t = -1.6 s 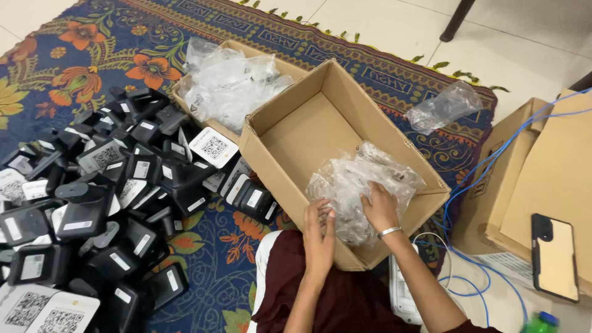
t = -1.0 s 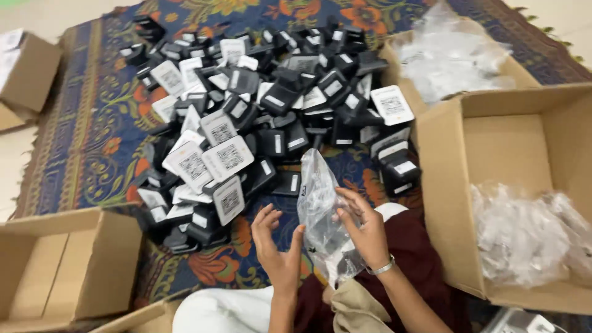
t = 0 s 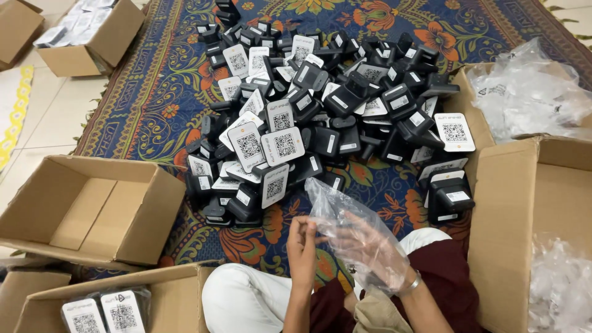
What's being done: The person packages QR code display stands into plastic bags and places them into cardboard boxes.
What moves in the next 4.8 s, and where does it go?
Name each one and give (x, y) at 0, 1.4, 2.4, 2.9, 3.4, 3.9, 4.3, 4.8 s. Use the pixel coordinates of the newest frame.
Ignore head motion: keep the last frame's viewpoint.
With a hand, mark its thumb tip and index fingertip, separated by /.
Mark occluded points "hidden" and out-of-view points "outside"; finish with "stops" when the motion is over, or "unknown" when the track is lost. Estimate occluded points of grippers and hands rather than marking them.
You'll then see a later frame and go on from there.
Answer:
clear plastic bag: (356, 233) (388, 269) (348, 219) (392, 239) (322, 228) (289, 235) (307, 233) (322, 240)
black and white QR code stand: (451, 197) (451, 197) (451, 197) (437, 198) (362, 225) (326, 235) (333, 231) (364, 226)
left hand: (308, 221)/(313, 223) (334, 219)/(335, 215) (399, 232)/(386, 212) (360, 232)/(369, 224) (302, 227)/(300, 215) (279, 243)/(274, 221) (290, 245)/(295, 227) (306, 232)/(308, 215)
right hand: (369, 242)/(344, 214) (366, 298)/(350, 220) (383, 257)/(395, 205) (423, 201)/(453, 183) (357, 238)/(356, 209) (328, 261)/(338, 225) (331, 259)/(335, 229) (392, 217)/(383, 215)

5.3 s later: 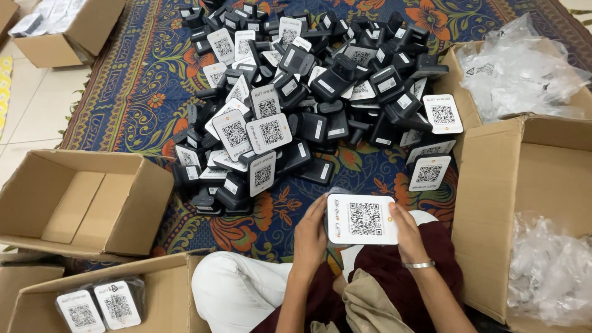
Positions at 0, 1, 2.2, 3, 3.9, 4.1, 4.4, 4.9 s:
clear plastic bag: (340, 215) (333, 220) (316, 222) (315, 239) (327, 214) (304, 198) (202, 218) (157, 293)
black and white QR code stand: (362, 219) (315, 217) (311, 238) (312, 248) (326, 216) (304, 202) (202, 224) (156, 299)
left hand: (321, 218)/(327, 195) (347, 241)/(358, 207) (287, 189)/(285, 188) (318, 216)/(317, 210) (315, 201)/(306, 207) (282, 194)/(284, 200) (178, 238)/(187, 225) (152, 311)/(158, 299)
right hand: (393, 206)/(379, 206) (327, 220)/(332, 213) (348, 205)/(353, 197) (320, 217)/(315, 212) (341, 215)/(349, 213) (320, 207)/(320, 192) (233, 229)/(229, 196) (169, 306)/(155, 274)

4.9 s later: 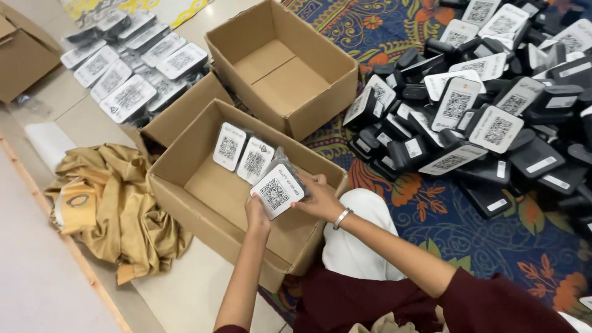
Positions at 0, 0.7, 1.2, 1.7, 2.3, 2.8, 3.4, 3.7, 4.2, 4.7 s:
clear plastic bag: (279, 187) (277, 174) stops
black and white QR code stand: (278, 191) (276, 175) (276, 170) stops
clear plastic bag: hidden hidden hidden hidden outside outside (466, 217) (424, 204) (439, 203) (473, 236)
left hand: (255, 193)/(262, 189) (268, 187)/(267, 186) (341, 143)/(335, 129) (551, 262)/(552, 252) outside outside (427, 183)/(436, 180) (400, 181)/(406, 176) (411, 177)/(419, 173) (428, 190)/(434, 188)
right hand: (293, 206)/(297, 174) (288, 188)/(288, 160) (362, 180)/(361, 157) (562, 281)/(571, 268) outside outside (548, 273)/(535, 261) (458, 253)/(450, 240) (476, 258)/(455, 244) (514, 278)/(496, 249)

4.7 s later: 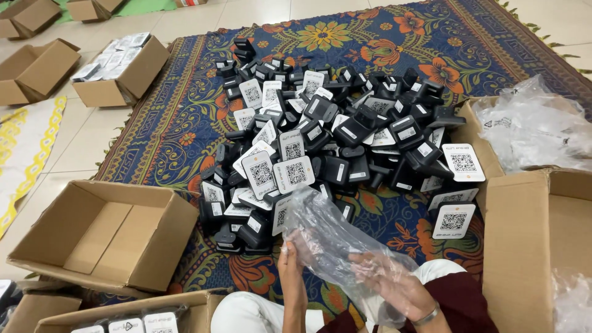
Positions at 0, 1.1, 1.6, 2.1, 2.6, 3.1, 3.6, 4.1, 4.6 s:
clear plastic bag: (342, 254) (393, 295) (383, 297) (331, 257) (327, 239) (372, 236) (362, 248) (357, 241) (349, 239)
black and white QR code stand: (452, 221) (452, 221) (452, 221) (452, 221) (452, 221) (436, 214) (424, 226) (391, 232) (395, 236)
left hand: (290, 244)/(298, 234) (337, 248)/(339, 245) (333, 248)/(334, 253) (270, 228)/(272, 231) (370, 255)/(355, 231) (356, 246)/(363, 237) (353, 244)/(349, 229) (339, 242)/(342, 227) (329, 243)/(334, 221)
right hand: (382, 269)/(363, 251) (360, 269)/(349, 251) (345, 287)/(345, 252) (383, 278)/(372, 226) (363, 270)/(375, 219) (414, 210)/(426, 199) (424, 224)/(416, 204) (400, 217)/(406, 215) (429, 224)/(408, 228)

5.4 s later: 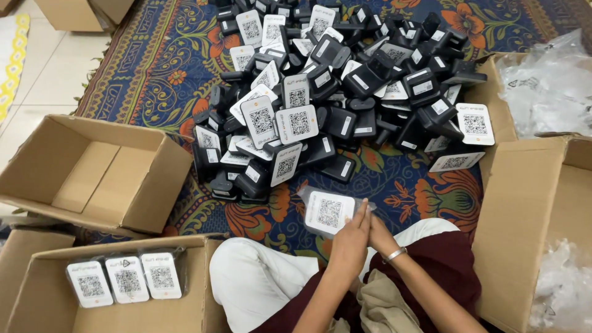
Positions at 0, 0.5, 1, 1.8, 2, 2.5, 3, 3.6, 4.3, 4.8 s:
clear plastic bag: (331, 213) (325, 220) (320, 219) (321, 223) (320, 226) (320, 228) (324, 218) (224, 223) (203, 257) (204, 261)
black and white QR code stand: (330, 213) (324, 227) (316, 235) (319, 237) (318, 238) (319, 236) (323, 219) (221, 229) (201, 261) (203, 263)
left hand: (357, 236)/(364, 207) (314, 228)/(311, 197) (301, 198)/(303, 193) (311, 207)/(317, 203) (311, 206)/(316, 205) (314, 207)/(310, 192) (314, 204)/(306, 201) (197, 241)/(201, 229) (204, 269)/(208, 264) (207, 272)/(194, 286)
right hand: (356, 220)/(353, 214) (329, 223)/(325, 217) (356, 221)/(351, 214) (335, 222)/(330, 216) (327, 219)/(320, 212) (320, 207)/(321, 202) (345, 216)/(347, 218) (249, 227)/(243, 198) (207, 246)/(197, 240) (198, 242)/(191, 241)

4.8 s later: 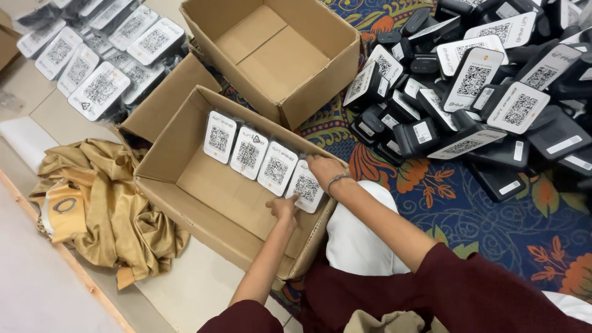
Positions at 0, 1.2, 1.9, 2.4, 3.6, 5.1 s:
clear plastic bag: (306, 186) (375, 216) stops
black and white QR code stand: (306, 188) (374, 218) stops
clear plastic bag: hidden hidden hidden outside outside (578, 313)
left hand: (299, 195)/(279, 198) (573, 256)/(575, 242) outside outside outside (578, 236)/(553, 218)
right hand: (318, 169)/(312, 163) (584, 244)/(584, 238) outside outside outside (555, 320)/(547, 252)

